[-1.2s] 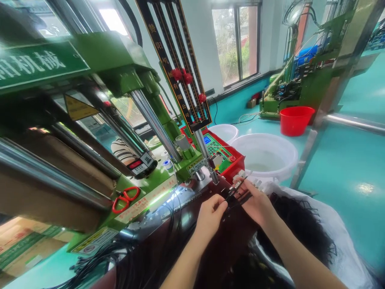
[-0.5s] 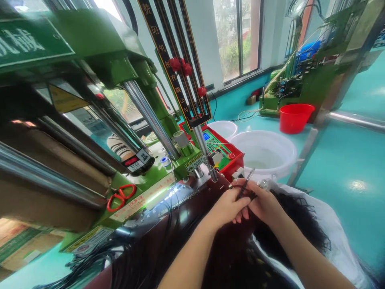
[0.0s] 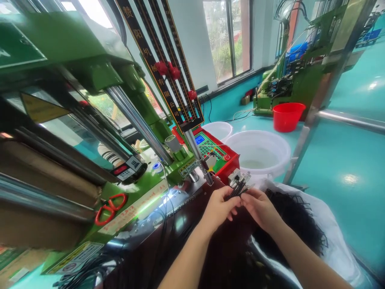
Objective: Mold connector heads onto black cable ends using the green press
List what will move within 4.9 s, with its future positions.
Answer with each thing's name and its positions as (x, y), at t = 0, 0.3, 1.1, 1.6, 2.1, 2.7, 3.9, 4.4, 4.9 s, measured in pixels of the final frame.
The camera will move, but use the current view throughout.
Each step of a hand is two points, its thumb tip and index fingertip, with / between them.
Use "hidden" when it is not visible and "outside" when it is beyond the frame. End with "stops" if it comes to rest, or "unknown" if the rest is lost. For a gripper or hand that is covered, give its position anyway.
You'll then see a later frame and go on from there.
bundle of black cables with metal tips: (236, 189) (234, 187) (223, 248) (221, 254) (187, 239) (187, 237) (200, 224) (200, 226) hidden
long metal connector holder bar: hidden hidden hidden hidden hidden (194, 209) (204, 199) (202, 207) (201, 205)
left hand: (241, 198)/(241, 199) (239, 193)/(238, 195) (231, 245)/(237, 244) (223, 233)/(235, 241) (190, 230)/(200, 236) (192, 226)/(194, 235) (204, 215)/(206, 223) (206, 218)/(209, 227) unknown
right hand: (242, 195)/(242, 195) (246, 189)/(247, 190) (216, 246)/(210, 253) (203, 246)/(189, 247) (190, 203)/(182, 202) (210, 214)/(210, 216) (213, 210)/(212, 202) (212, 217)/(209, 208) (211, 212)/(210, 206)

